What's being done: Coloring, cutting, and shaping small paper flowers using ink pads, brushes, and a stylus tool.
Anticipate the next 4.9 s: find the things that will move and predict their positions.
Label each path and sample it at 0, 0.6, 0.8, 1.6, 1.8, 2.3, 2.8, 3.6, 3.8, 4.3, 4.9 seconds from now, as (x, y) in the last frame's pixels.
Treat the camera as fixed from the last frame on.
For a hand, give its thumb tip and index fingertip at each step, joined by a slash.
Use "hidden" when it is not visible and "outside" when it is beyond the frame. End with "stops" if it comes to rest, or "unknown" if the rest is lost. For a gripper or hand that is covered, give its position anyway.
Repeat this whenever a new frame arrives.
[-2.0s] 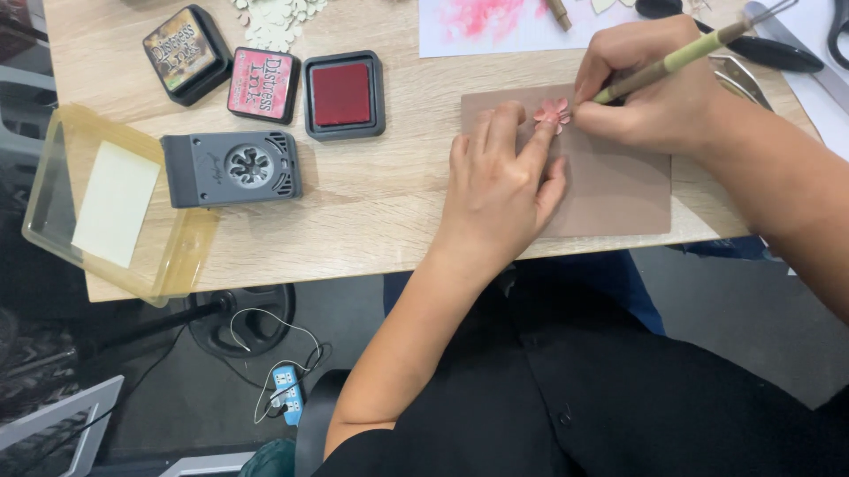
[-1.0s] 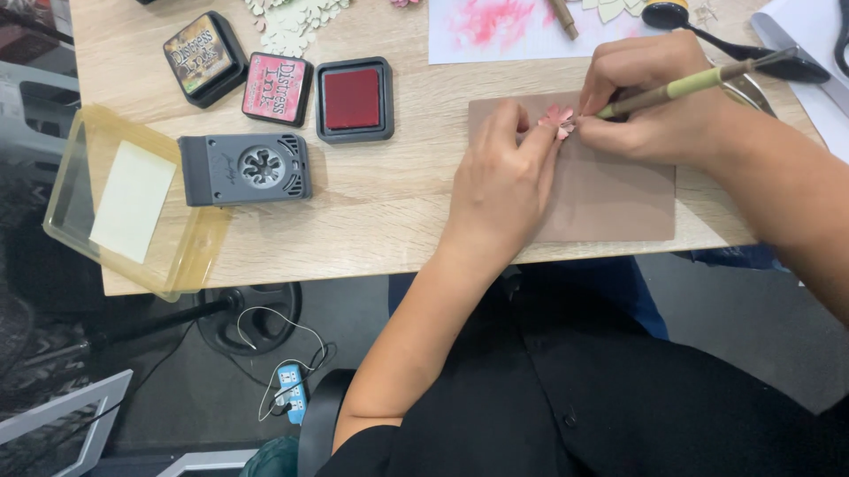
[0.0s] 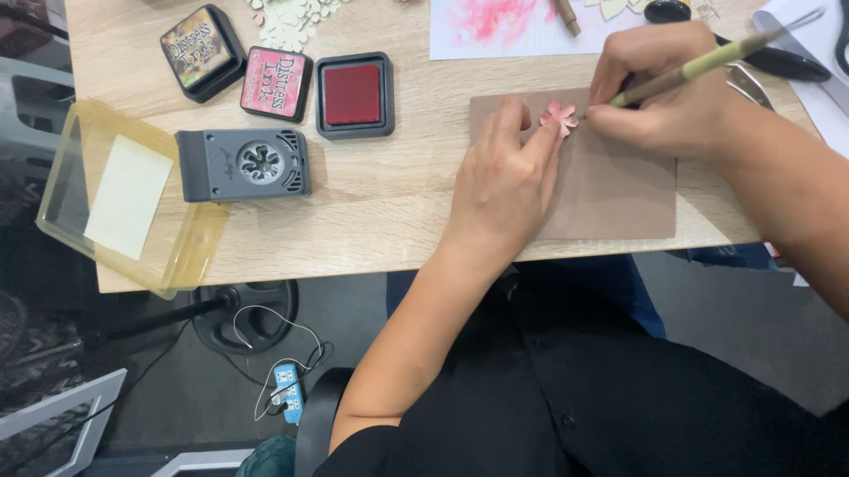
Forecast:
green and brown stylus with wire loop end: (700, 65) (703, 60) (696, 71) (704, 72) (694, 79) (698, 78) (697, 69) (696, 85) (696, 88) (687, 112) (674, 128)
left hand: (559, 135)/(560, 109) (570, 140)/(553, 112) (570, 152)/(559, 105) (569, 152)/(557, 119) (569, 152)/(561, 111) (570, 152)/(557, 117) (550, 141)/(550, 120) (545, 148)/(557, 109) (544, 144)/(558, 110) (540, 147)/(533, 136) (542, 143)/(546, 127)
right hand: (592, 99)/(606, 111) (588, 99)/(604, 107) (580, 103)/(597, 112) (597, 102)/(606, 112) (583, 102)/(600, 114) (575, 109)/(602, 119) (566, 111)/(592, 115) (571, 123)/(591, 128) (575, 125)/(596, 127) (569, 128)/(592, 129) (568, 133)/(589, 140)

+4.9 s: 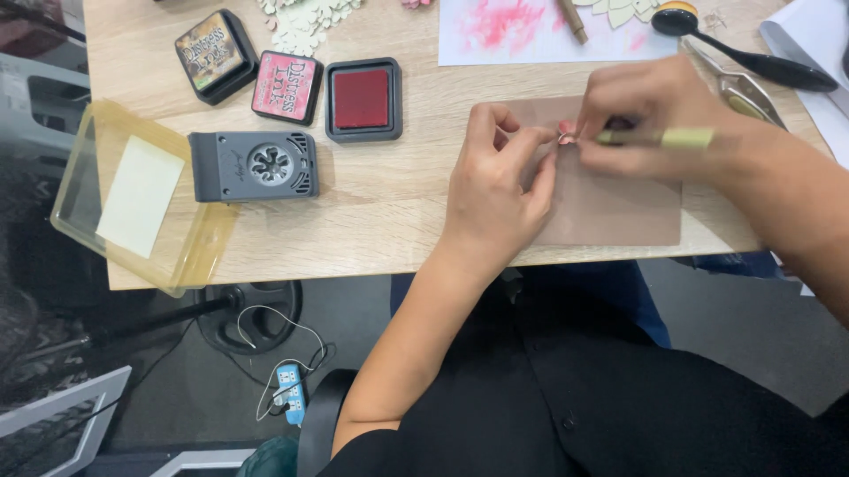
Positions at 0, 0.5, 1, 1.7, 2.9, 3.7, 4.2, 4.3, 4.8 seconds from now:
small pink paper flower: (566, 133) (566, 136) (568, 136) (569, 129) (576, 154) (559, 156) (553, 153) stops
green and brown stylus with wire loop end: (679, 138) (666, 151) hidden hidden outside outside outside outside hidden
green and brown ball-tip stylus: (572, 17) (572, 17) (572, 17) outside (549, 36) stops
small metal ball tool: hidden hidden hidden hidden hidden (732, 10) (582, 113) (571, 134) (561, 143)
left hand: (548, 151)/(552, 135) (552, 153)/(551, 137) (562, 161)/(568, 130) (554, 158)/(569, 123) (574, 157)/(573, 156) (540, 204)/(536, 190) (548, 203)/(544, 160) stops
right hand: (574, 141)/(595, 149) (573, 146)/(594, 151) outside/(684, 16) (562, 14)/outside outside (756, 22)/(759, 18) (572, 126)/(561, 109) (565, 145)/(555, 127) (556, 138)/(550, 139)

